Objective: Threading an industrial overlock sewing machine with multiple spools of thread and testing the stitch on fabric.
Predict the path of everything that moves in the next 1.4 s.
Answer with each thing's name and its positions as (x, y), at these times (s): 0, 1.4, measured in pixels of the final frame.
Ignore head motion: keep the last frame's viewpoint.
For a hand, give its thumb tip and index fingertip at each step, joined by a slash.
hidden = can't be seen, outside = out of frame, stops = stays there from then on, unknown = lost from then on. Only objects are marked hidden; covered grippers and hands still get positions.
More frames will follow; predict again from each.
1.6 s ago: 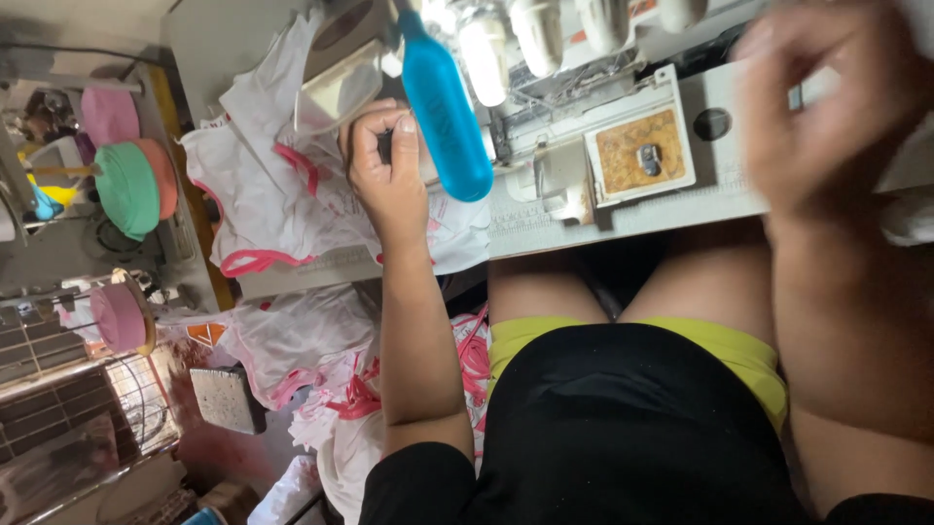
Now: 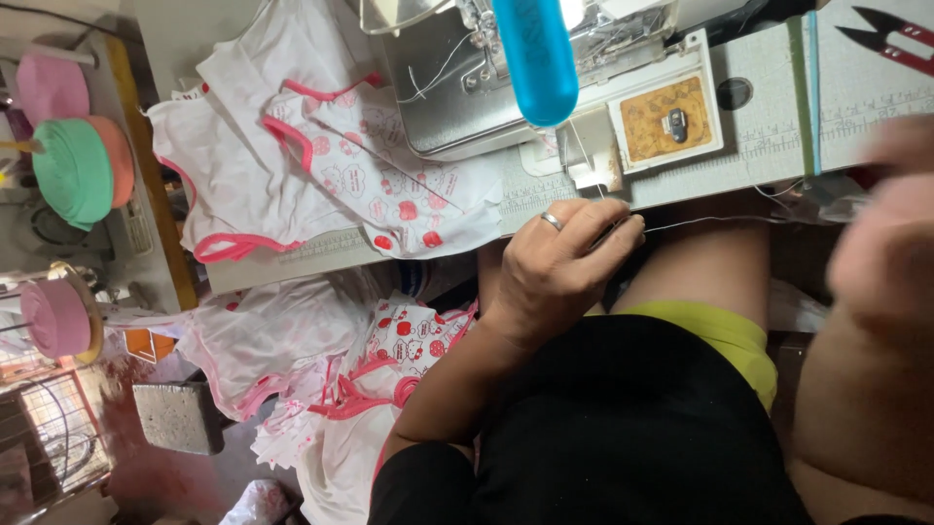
white sewing thread: (649, 229) (599, 190)
left hand: (615, 218)/(636, 223) (589, 200)/(559, 227)
right hand: (809, 248)/(815, 217) (572, 221)/(590, 243)

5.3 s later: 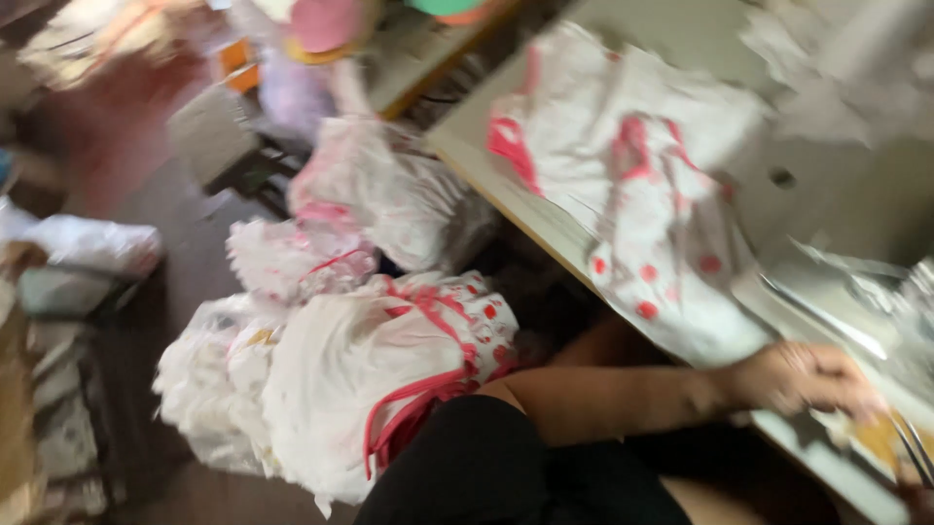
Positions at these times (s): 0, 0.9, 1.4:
long metal tweezers: (915, 452) outside outside
left hand: (870, 399)/(880, 402) (833, 400)/(829, 403) (814, 375)/(828, 353)
right hand: (895, 415)/(901, 400) (884, 488)/(903, 503) (923, 449)/(924, 457)

